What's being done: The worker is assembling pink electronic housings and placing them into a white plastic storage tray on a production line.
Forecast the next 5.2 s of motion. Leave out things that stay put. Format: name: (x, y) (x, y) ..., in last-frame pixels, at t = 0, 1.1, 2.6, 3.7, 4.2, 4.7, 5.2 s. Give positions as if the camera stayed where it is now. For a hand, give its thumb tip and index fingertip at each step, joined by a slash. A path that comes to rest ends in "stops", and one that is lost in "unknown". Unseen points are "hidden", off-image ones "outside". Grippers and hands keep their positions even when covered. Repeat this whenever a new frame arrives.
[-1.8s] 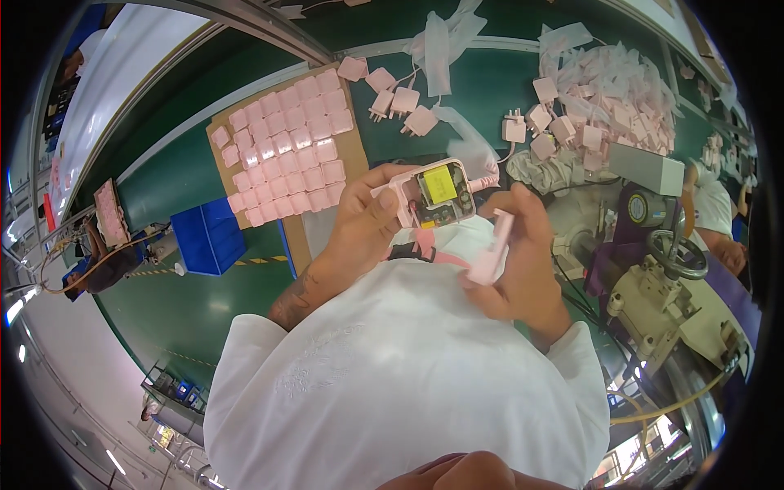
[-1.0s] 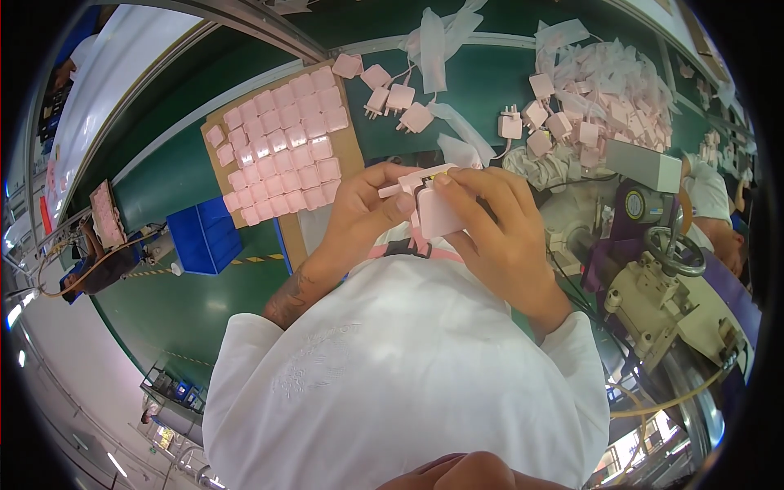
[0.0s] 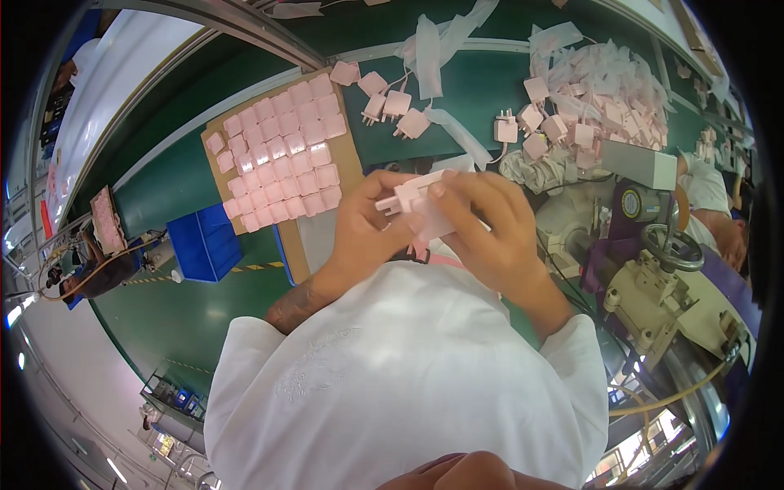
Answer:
pink power adapter with cord: (424, 202) (415, 225) (405, 200) (404, 191) (416, 166) (441, 163) (456, 196)
pink housing cover: (435, 217) (422, 236) (403, 204) (403, 198) (414, 172) (448, 171) (462, 203)
left hand: (416, 218)/(415, 181) (415, 236)/(429, 198) (381, 163)/(419, 175) (402, 199)/(403, 152) (415, 186)/(412, 152) (433, 192)/(423, 150) (441, 232)/(443, 175)
right hand: (447, 222)/(443, 187) (443, 225)/(444, 209) (403, 231)/(431, 171) (411, 218)/(418, 166) (421, 196)/(426, 158) (445, 188)/(447, 150) (455, 220)/(465, 172)

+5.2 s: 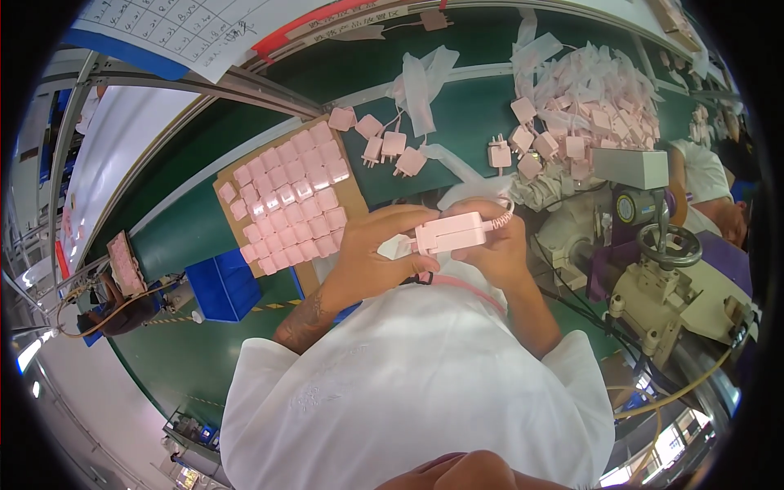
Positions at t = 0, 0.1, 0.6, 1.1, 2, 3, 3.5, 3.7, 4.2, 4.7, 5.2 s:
pink power adapter with cord: (450, 233) (455, 237) (467, 251) (456, 252) (464, 172) (444, 124) stops
pink housing cover: (453, 240) (460, 244) (474, 259) (462, 259) hidden hidden hidden hidden hidden hidden hidden
pink power adapter with cord: (500, 153) (500, 153) (500, 153) (500, 153) hidden (497, 156) (493, 168) (471, 181) (464, 205) (464, 207) (467, 214)
left hand: (437, 268)/(433, 217) (441, 274)/(435, 222) (461, 287)/(448, 227) (449, 286)/(435, 233) (428, 187)/(435, 180) (395, 186)/(403, 185) (417, 178)/(424, 171) (444, 185)/(448, 154) (436, 202)/(441, 167) (441, 219)/(442, 176) (449, 217)/(447, 188)
right hand: (450, 255)/(454, 210) (453, 263)/(458, 217) (455, 284)/(469, 224) (441, 277)/(458, 227) (468, 172)/(470, 149) (491, 163)/(510, 160) (494, 183)/(513, 156) (486, 196)/(498, 162) (465, 226)/(470, 190) (464, 234)/(473, 195) (470, 235)/(478, 193)

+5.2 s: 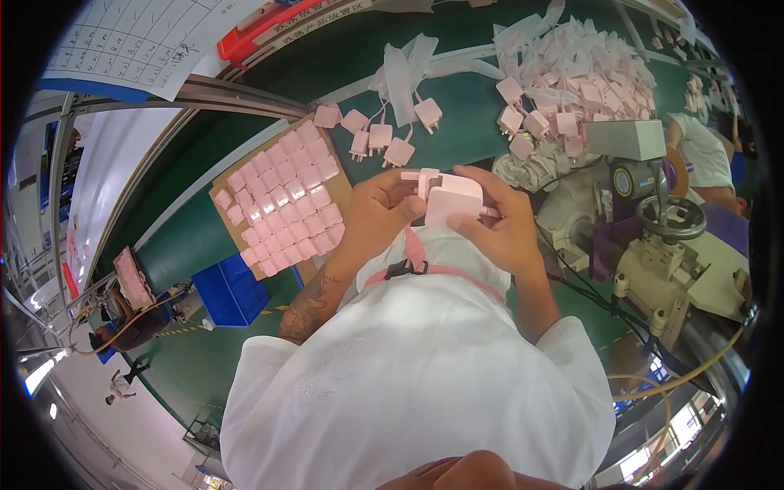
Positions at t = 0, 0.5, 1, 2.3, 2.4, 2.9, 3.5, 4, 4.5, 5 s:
pink power adapter with cord: (451, 200) (455, 209) (449, 212) (458, 230) (454, 228) (449, 225) (447, 225) (443, 212) (432, 227) (443, 188)
left hand: (428, 204)/(427, 174) (437, 236)/(429, 178) (417, 224)/(424, 176) (426, 254)/(435, 203) (423, 251)/(432, 199) (420, 245)/(433, 194) (423, 249)/(428, 195) (422, 228)/(428, 186) (429, 247)/(423, 198) (441, 219)/(431, 170)
right hand: (454, 220)/(459, 177) (459, 229)/(467, 183) (450, 244)/(463, 188) (458, 262)/(465, 208) (455, 259)/(465, 203) (447, 254)/(459, 198) (448, 252)/(457, 203) (439, 238)/(445, 195) (424, 244)/(431, 208) (456, 202)/(442, 164)

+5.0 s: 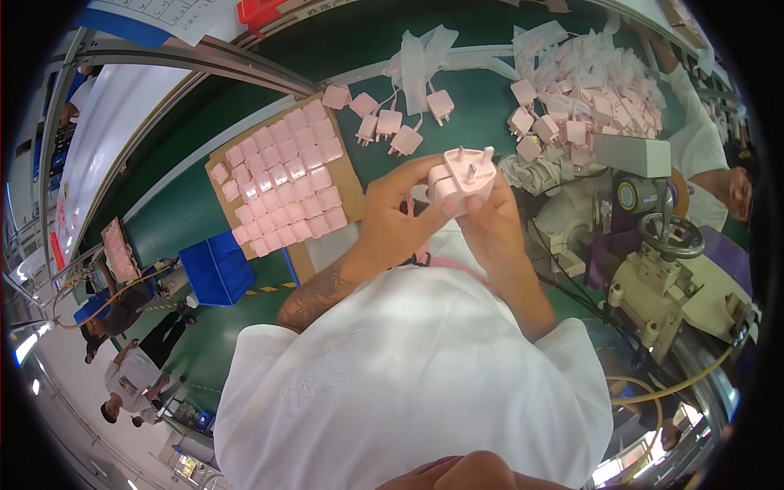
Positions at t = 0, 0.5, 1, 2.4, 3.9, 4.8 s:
pink power adapter with cord: (462, 181) (474, 220) (425, 191) (438, 186) (425, 277) (412, 301)
left hand: (457, 213)/(451, 162) (472, 245)/(463, 191) (392, 178)/(416, 156) (461, 223)/(435, 169) (461, 228)/(458, 214) (433, 231)/(445, 245)
right hand: (475, 197)/(461, 158) (450, 239)/(465, 185) (453, 205)/(452, 173) (503, 166)/(470, 135) (470, 333)/(443, 288) (454, 356)/(428, 283)

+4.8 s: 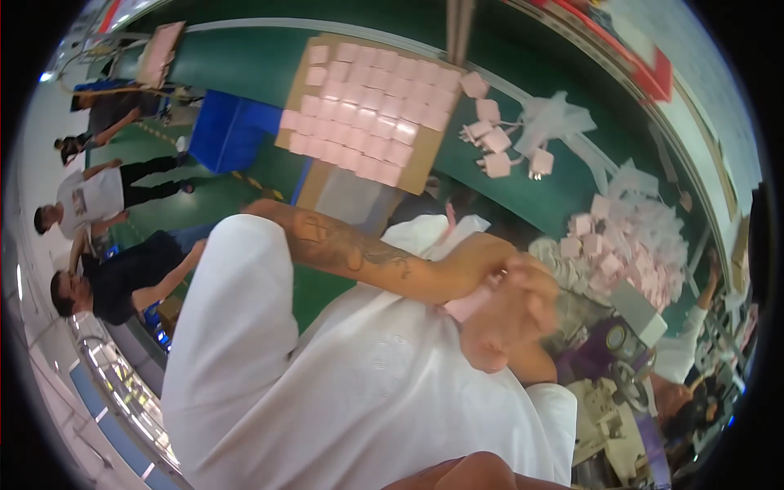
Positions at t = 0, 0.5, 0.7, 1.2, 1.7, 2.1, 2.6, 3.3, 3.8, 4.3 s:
pink power adapter with cord: (472, 300) (460, 215) (472, 215) (576, 210) (578, 169) (539, 194) stops
pink housing cover: (488, 111) (488, 111) (488, 111) (488, 111) (488, 111) (488, 111) (488, 111) (435, 142) (423, 138) (422, 137)
left hand: (512, 256)/(506, 272) (441, 159)/(464, 177) (455, 181)/(473, 191) (466, 183)/(478, 181) (479, 203)/(486, 207) (466, 198)/(472, 203) (448, 166)/(449, 168) (410, 194)/(414, 196) (384, 189)/(385, 192) (392, 195)/(396, 198)
right hand: (499, 370)/(536, 300) (453, 236)/(479, 212) (465, 227)/(488, 202) (583, 223)/(590, 208) (575, 184)/(589, 173) (538, 205)/(546, 197) (503, 126)/(512, 118) (440, 154)/(441, 133) (425, 152)/(429, 136) (477, 92)/(472, 72)

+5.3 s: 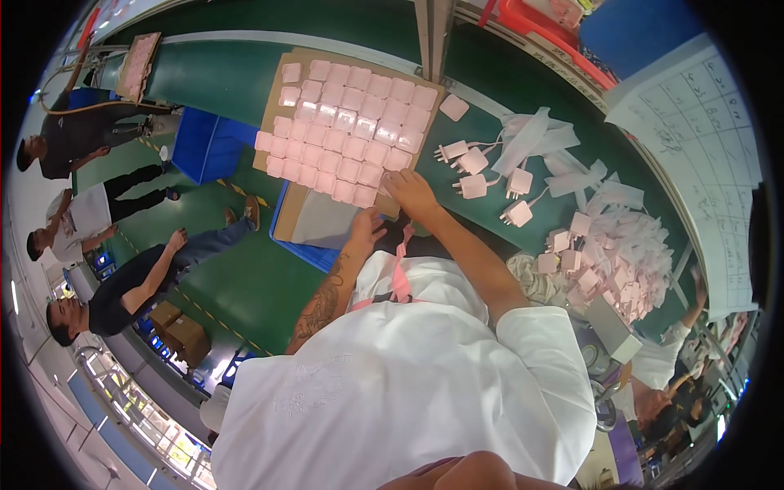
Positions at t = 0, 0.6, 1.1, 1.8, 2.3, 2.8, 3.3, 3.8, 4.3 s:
pink housing cover: (454, 108) (456, 108) (386, 216) (390, 204) stops
pink power adapter with cord: (579, 224) (579, 224) (579, 224) (579, 224) (566, 210) (562, 214) (515, 261) (492, 282) (485, 285)
left hand: (373, 207)/(376, 207) (370, 213)/(373, 213) (363, 202)/(375, 202) (369, 216)/(372, 219) (413, 215)/(417, 218) (425, 209)/(428, 213) (511, 232)/(526, 225) (500, 237)/(513, 244) (502, 244)/(504, 259)
right hand: (397, 193)/(387, 181) (456, 118)/(466, 100) (395, 230)/(392, 212) (474, 206)/(485, 204) (564, 209)/(577, 214) (567, 209)/(567, 213) (518, 268)/(527, 236) (500, 296)/(511, 277) (497, 304)/(503, 291)

